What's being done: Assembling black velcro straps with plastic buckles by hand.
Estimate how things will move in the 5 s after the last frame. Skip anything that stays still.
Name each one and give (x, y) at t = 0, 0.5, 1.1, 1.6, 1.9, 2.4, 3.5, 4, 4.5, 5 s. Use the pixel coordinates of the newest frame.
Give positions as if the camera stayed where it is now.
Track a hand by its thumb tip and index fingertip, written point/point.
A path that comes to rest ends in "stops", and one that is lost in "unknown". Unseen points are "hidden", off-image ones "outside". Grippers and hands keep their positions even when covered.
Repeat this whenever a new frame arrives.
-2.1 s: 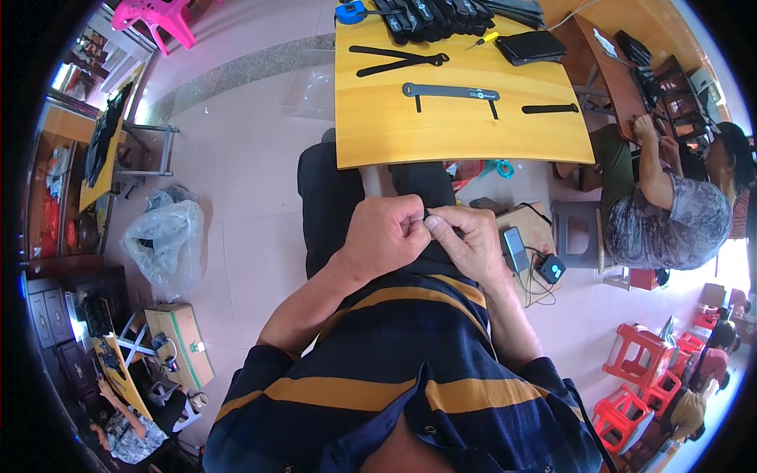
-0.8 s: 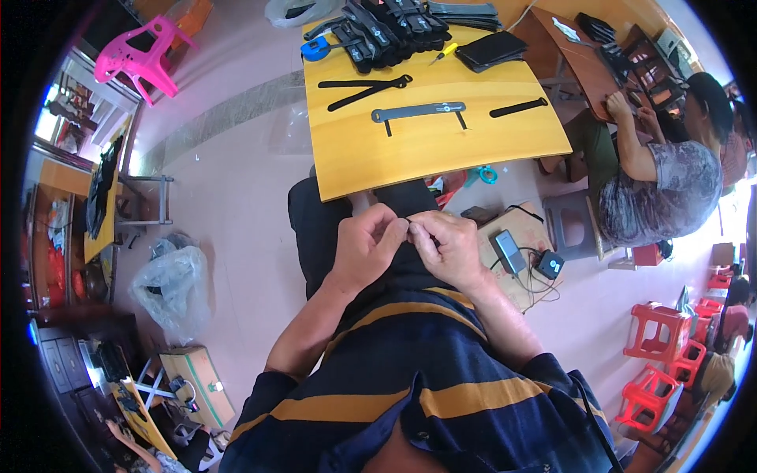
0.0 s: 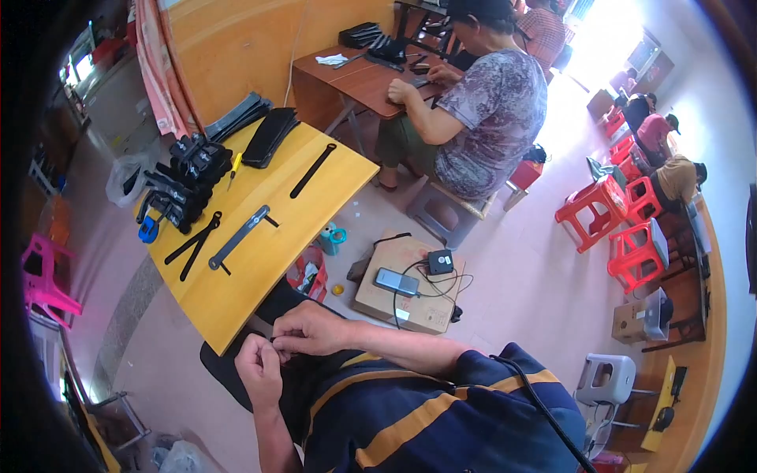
plain black velcro strap: hidden (277, 330) (278, 332) (289, 323) (278, 310) (170, 359) (210, 299) (216, 300) (228, 283) (241, 200)
gray velcro strap with white logo: hidden (281, 314) (279, 322) (358, 250) (355, 246) (410, 224) (201, 329) (201, 329) (201, 329) (225, 284)
left hand: (269, 342)/(273, 354) (269, 339)/(274, 346) (265, 329)/(277, 345) (248, 355)/(259, 370) (232, 336)/(246, 356) (139, 381)/(147, 372) (192, 298)/(211, 311) (202, 302)/(206, 296) (198, 298)/(203, 288) (228, 311)/(231, 304)
right hand: (279, 344)/(284, 341) (283, 303)/(287, 305) (280, 303)/(282, 311) (397, 207)/(395, 213) (393, 210)/(393, 219) (445, 207)/(445, 215) (230, 302)/(220, 284) (231, 303)/(232, 303) (249, 275)/(247, 269) (258, 180)/(253, 179)

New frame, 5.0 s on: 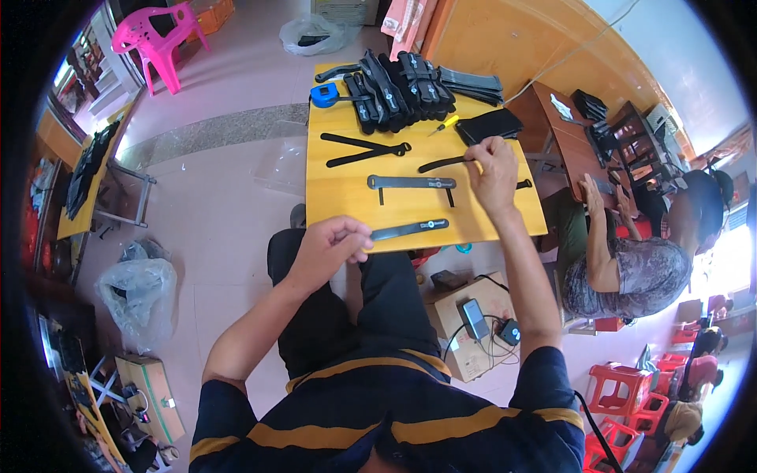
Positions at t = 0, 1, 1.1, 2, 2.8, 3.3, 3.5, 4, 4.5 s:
plain black velcro strap: (446, 162) (485, 163) stops
gray velcro strap with white logo: (407, 229) (410, 230) (409, 230) (405, 281) (388, 292) (389, 294) (388, 293) (384, 295) (381, 293)
left hand: (360, 238)/(366, 234) (379, 244)/(384, 226) (378, 243)/(383, 226) (385, 309)/(389, 293) (380, 293)/(379, 297) (384, 294)/(383, 295) (385, 291)/(383, 292) stops
right hand: (472, 161)/(472, 158) (439, 246)/(437, 243) (435, 254)/(432, 251) (423, 258)/(417, 241) (391, 293)/(388, 277) (394, 295)/(392, 277) (392, 294)/(392, 278) stops

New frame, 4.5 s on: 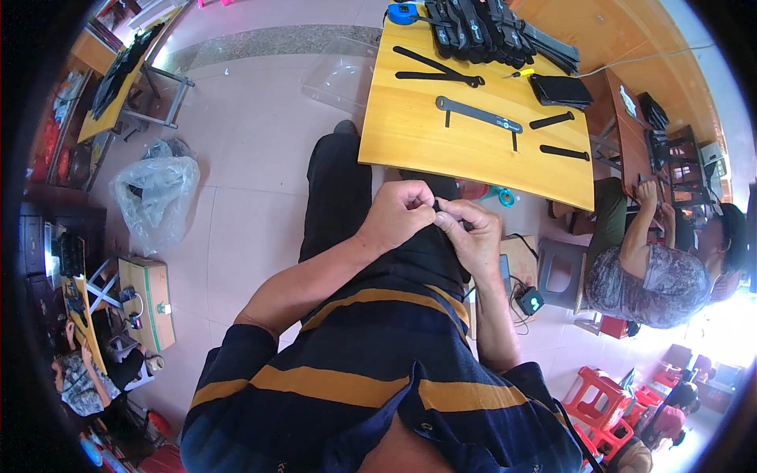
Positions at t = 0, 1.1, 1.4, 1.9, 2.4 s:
gray velcro strap with white logo: (439, 209) (432, 230) (438, 208) (440, 197) (439, 198)
right hand: (436, 217)/(439, 204) (443, 202)/(439, 196) (447, 202)/(449, 192) stops

